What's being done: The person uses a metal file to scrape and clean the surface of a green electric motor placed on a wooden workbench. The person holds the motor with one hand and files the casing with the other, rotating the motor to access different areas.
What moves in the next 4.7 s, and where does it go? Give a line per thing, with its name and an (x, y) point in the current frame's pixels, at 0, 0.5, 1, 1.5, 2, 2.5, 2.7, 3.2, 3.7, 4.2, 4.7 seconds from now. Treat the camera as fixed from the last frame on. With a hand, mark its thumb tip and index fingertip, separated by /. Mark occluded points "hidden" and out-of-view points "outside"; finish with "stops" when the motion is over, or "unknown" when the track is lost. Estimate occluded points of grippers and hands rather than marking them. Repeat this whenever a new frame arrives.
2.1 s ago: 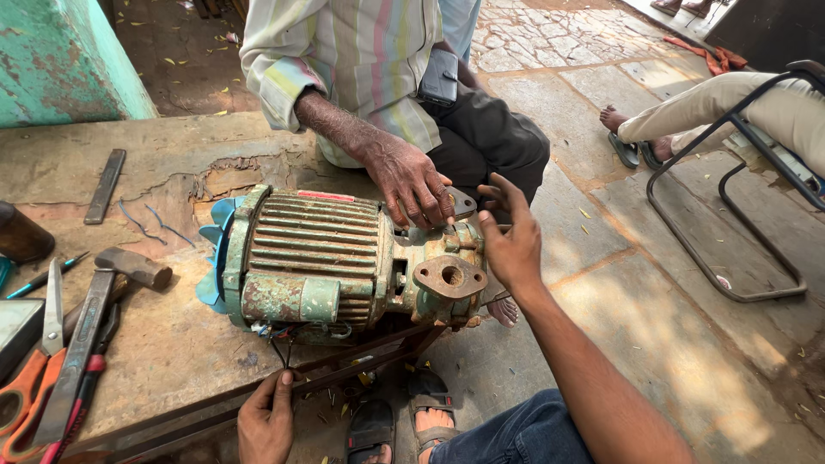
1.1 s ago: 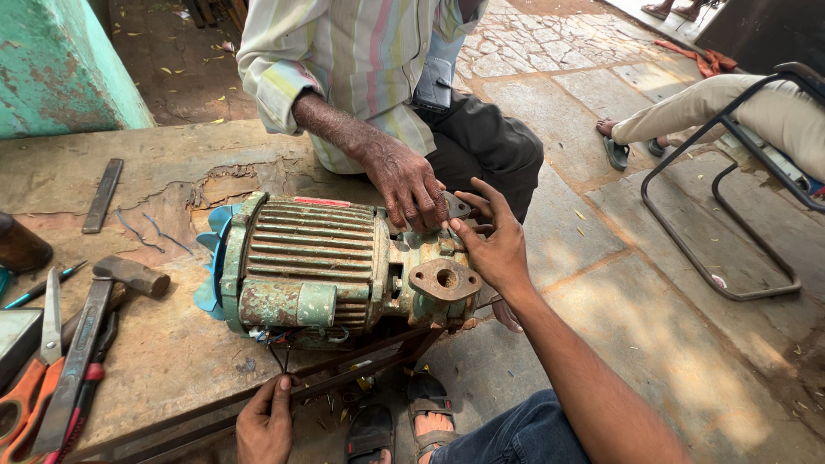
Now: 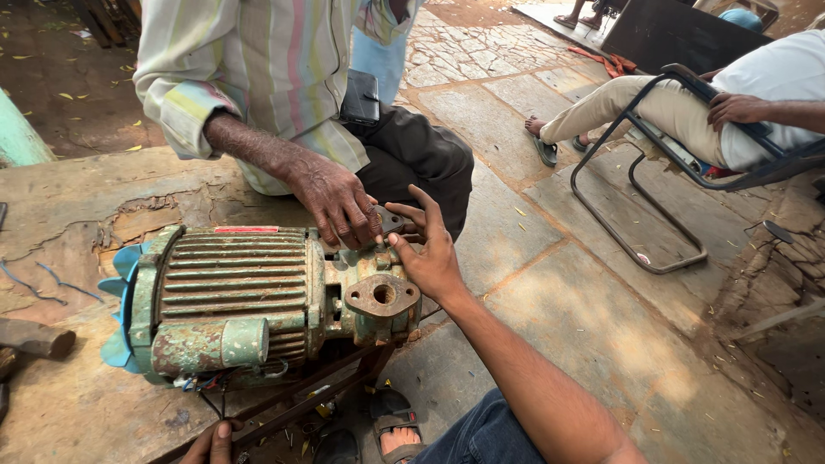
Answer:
long flat metal chisel: outside outside outside outside outside outside outside outside outside outside (42, 353)
left hand: (222, 416)/(233, 424) (225, 423)/(231, 424) (242, 417)/(246, 411) (235, 429)/(250, 425) (229, 429)/(241, 425) (231, 429)/(243, 426) (237, 428)/(245, 422) (107, 445)/(90, 436) outside outside (151, 350)/(122, 349)
right hand: (391, 237)/(413, 187) (392, 233)/(407, 191) (406, 235)/(416, 195) (424, 228)/(440, 208) (393, 267)/(389, 242) (395, 267)/(386, 251) (397, 265)/(389, 251) (392, 264)/(387, 259) (371, 273)/(365, 262) (374, 272)/(368, 258) (378, 274)/(374, 259)

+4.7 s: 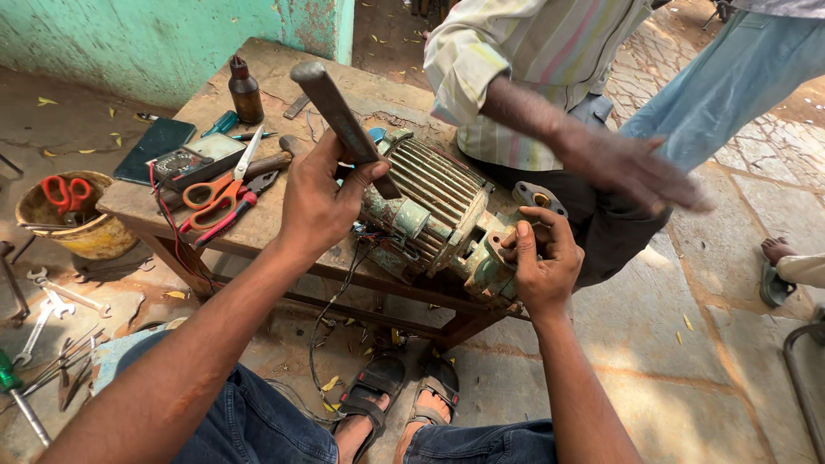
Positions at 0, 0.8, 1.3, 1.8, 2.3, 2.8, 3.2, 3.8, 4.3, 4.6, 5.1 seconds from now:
long flat metal chisel: (348, 131) (318, 122) (300, 145) (256, 135) (304, 164) (289, 128) (455, 272) (506, 222) (525, 323) (514, 319) (463, 301)
left hand: (382, 166)/(370, 157) (357, 148)/(341, 146) (332, 152)/(312, 134) (293, 144)/(275, 131) (339, 165)/(321, 147) (331, 138)/(317, 115) (433, 285)/(447, 269) (357, 195)/(359, 198) stops
right hand: (520, 222)/(523, 211) (520, 219)/(522, 208) (518, 217)/(520, 205) (517, 235)/(528, 219) (514, 234)/(524, 218) (525, 245)/(536, 230) (486, 287)/(481, 272) (561, 219)/(532, 212) (576, 323)/(551, 337) (545, 323)/(520, 333) (513, 326)/(484, 332)

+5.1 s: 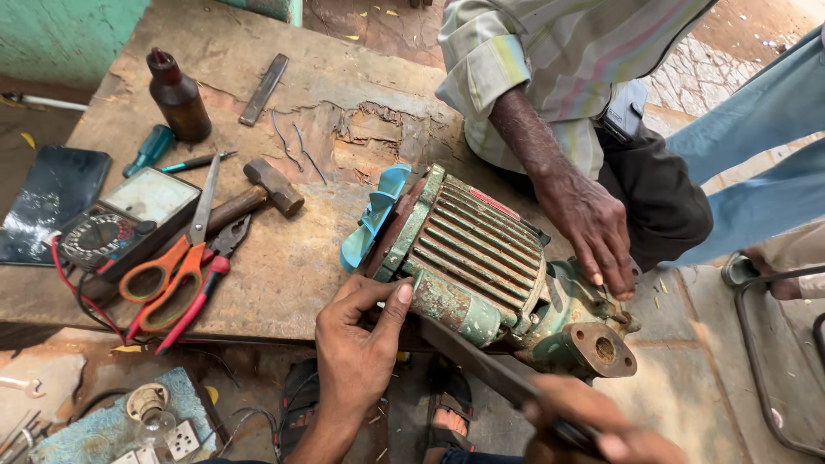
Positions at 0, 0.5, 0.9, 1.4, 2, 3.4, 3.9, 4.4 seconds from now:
long flat metal chisel: (541, 405) (536, 400) (529, 396) (575, 395) (600, 376) (564, 332) (574, 349) (541, 399)
right hand: (613, 444)/(566, 439) (604, 426)/(599, 409) (592, 410)/(563, 391) (624, 434)/(630, 407) (652, 416)/(652, 379) (651, 359)/(638, 322) (646, 383)/(655, 336) (589, 432)/(561, 423)

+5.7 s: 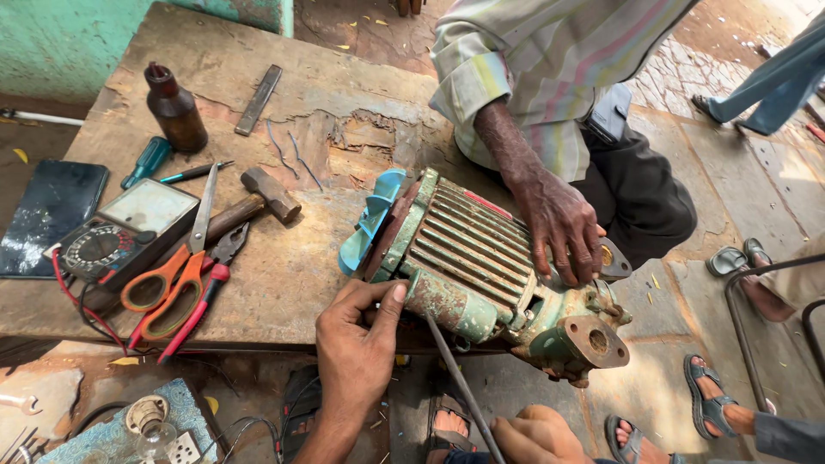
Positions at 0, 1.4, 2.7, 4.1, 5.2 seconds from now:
long flat metal chisel: (474, 410) (484, 410) (496, 422) (596, 421) (612, 366)
right hand: (496, 450)/(496, 436) (499, 443)/(490, 430) (524, 448)/(507, 432) outside/(687, 433) (657, 384)/(687, 347)

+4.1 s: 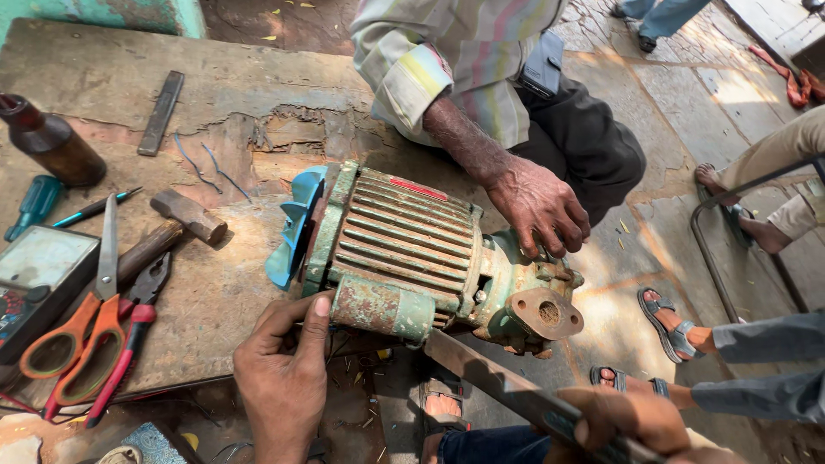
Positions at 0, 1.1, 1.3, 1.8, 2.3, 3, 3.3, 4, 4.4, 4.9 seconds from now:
long flat metal chisel: (548, 412) (558, 350) (603, 371) (556, 393) (528, 383) (543, 367) (535, 413) (487, 416) (483, 411) (476, 407)
right hand: (679, 450)/(637, 412) (602, 364)/(632, 315) (643, 400)/(678, 356) (671, 401)/(609, 414) (538, 374)/(546, 328) (519, 376)/(526, 341) (503, 405)/(514, 383) (477, 429)/(499, 424) (494, 431)/(493, 397) (459, 410)/(458, 383)

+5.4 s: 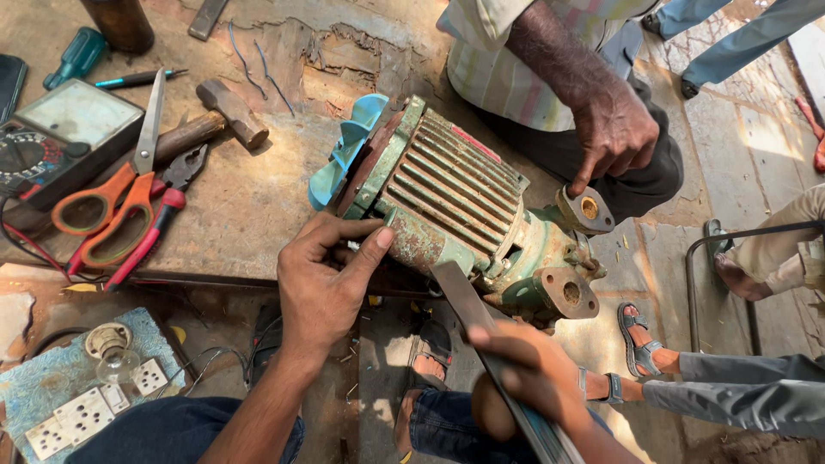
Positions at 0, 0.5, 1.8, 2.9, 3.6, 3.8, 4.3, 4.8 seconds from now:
long flat metal chisel: (505, 371) (537, 393) (578, 354) (582, 229) (564, 251) (554, 254) (524, 245) (601, 278)
left hand: (387, 238)/(380, 232) (387, 237)/(381, 228) (390, 241)/(383, 231) (384, 243)/(379, 235) (384, 248)/(380, 239) (384, 247)/(380, 236) (380, 249)/(377, 238) (369, 250)/(363, 238)
right hand: (489, 372)/(510, 361) (496, 388)/(527, 363) (548, 369)/(551, 318) (588, 220)/(560, 212) (560, 246)/(544, 232) (553, 252)/(539, 238) (538, 251)/(524, 236) (596, 278)/(584, 259)

